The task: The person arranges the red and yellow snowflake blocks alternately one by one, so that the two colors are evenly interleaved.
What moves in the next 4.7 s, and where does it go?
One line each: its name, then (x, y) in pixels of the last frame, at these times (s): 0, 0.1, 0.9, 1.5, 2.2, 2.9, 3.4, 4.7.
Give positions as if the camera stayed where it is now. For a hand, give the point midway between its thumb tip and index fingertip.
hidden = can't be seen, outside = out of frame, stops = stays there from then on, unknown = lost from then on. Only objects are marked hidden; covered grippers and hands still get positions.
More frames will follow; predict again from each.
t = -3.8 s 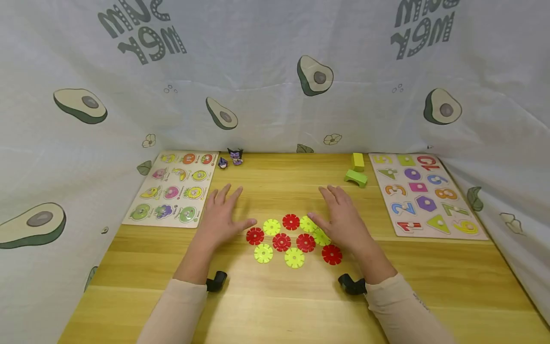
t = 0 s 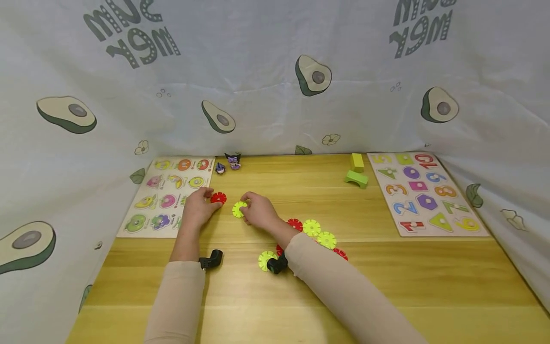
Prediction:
yellow snowflake block: (240, 209) (238, 205) (234, 197) stops
red snowflake block: (279, 250) (279, 250) (279, 250) (279, 250) (279, 250) (279, 250) (287, 251) (269, 242)
left hand: (225, 196) (225, 197) (224, 196) (224, 195) (236, 194) (245, 194) stops
right hand: (249, 206) (248, 202) (248, 193) (247, 193) (252, 204) (284, 240) (292, 253) (282, 240)

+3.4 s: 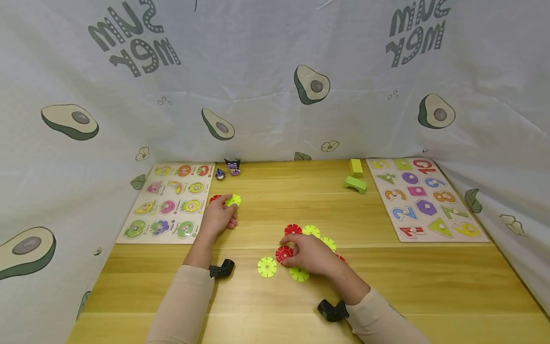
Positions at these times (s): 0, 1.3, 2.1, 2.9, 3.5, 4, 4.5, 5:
red snowflake block: (284, 255) (267, 246) (250, 202) stops
left hand: (243, 200) (242, 203) (244, 202) (244, 202) (247, 201) (262, 201) stops
right hand: (291, 257) (280, 244) (262, 200) (263, 202) (262, 208) (269, 250) (272, 267) (271, 267)

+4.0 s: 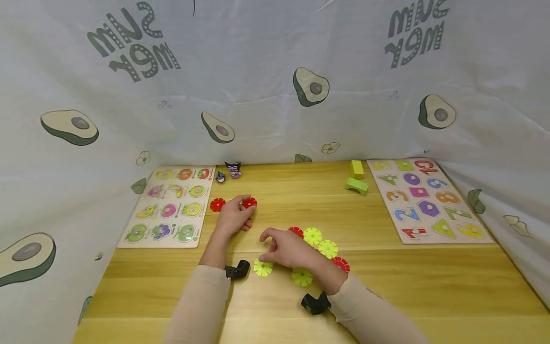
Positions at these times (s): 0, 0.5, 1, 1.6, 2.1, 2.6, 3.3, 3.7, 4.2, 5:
yellow snowflake block: (263, 267) (263, 268) (263, 270) (268, 217) (265, 203) stops
red snowflake block: (296, 232) (296, 232) (296, 232) (296, 232) (296, 232) (296, 232) (294, 236) (296, 235) (292, 224) (281, 203)
left hand: (263, 203) (263, 203) (262, 203) (262, 203) (262, 203) (263, 203) (276, 202) stops
right hand: (269, 253) (273, 270) (272, 270) (278, 215) (277, 202) (278, 201) (301, 231) (304, 237) (299, 221) (296, 202)

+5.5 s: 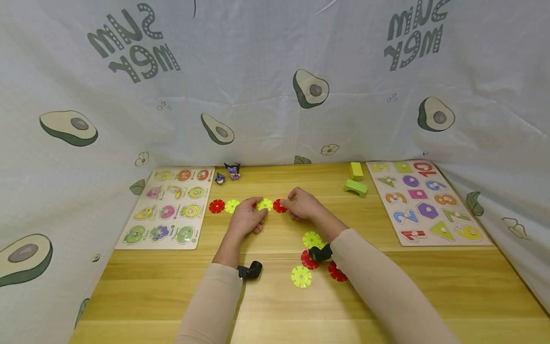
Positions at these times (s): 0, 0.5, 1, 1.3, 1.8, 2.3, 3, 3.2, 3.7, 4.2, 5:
yellow snowflake block: (301, 276) (301, 276) (302, 276) (302, 277) (301, 280) (303, 262) (300, 206) stops
left hand: (276, 205) (292, 207) (295, 204) (295, 204) (295, 205) (295, 205) (295, 206) (295, 205) (297, 206) (310, 210) (309, 208)
right hand: (294, 203) (307, 230) (311, 276) (309, 279) (312, 282) (312, 261) (311, 204) (310, 203) (311, 203) (319, 231) (319, 263)

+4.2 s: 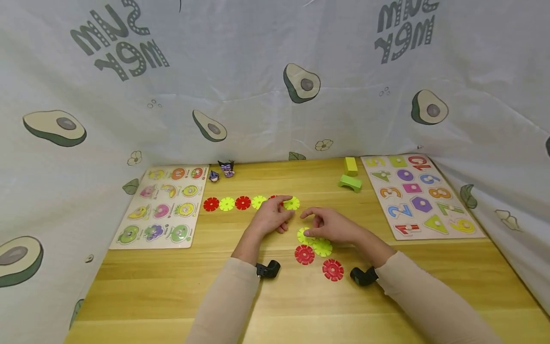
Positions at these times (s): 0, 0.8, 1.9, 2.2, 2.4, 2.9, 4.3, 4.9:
red snowflake block: (304, 254) (305, 256) (313, 214) (314, 205) (310, 203) stops
left hand: (304, 206) (303, 205) (303, 204) (303, 204) (303, 204) (303, 204) (320, 204) (319, 203)
right hand: (312, 227) (313, 259) (321, 212) (324, 202) (321, 200) (321, 200) (317, 238) (324, 229)

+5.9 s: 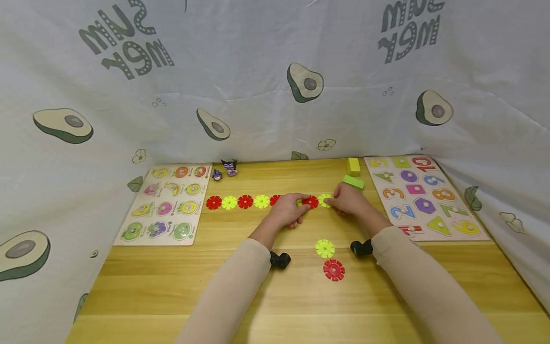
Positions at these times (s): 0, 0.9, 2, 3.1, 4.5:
red snowflake block: (334, 269) (334, 269) (341, 270) (345, 201) (345, 201)
left hand: (322, 203) (337, 205) (342, 205) (342, 205) (355, 202)
right hand: (341, 200) (347, 244) (348, 269) (362, 202) (342, 256)

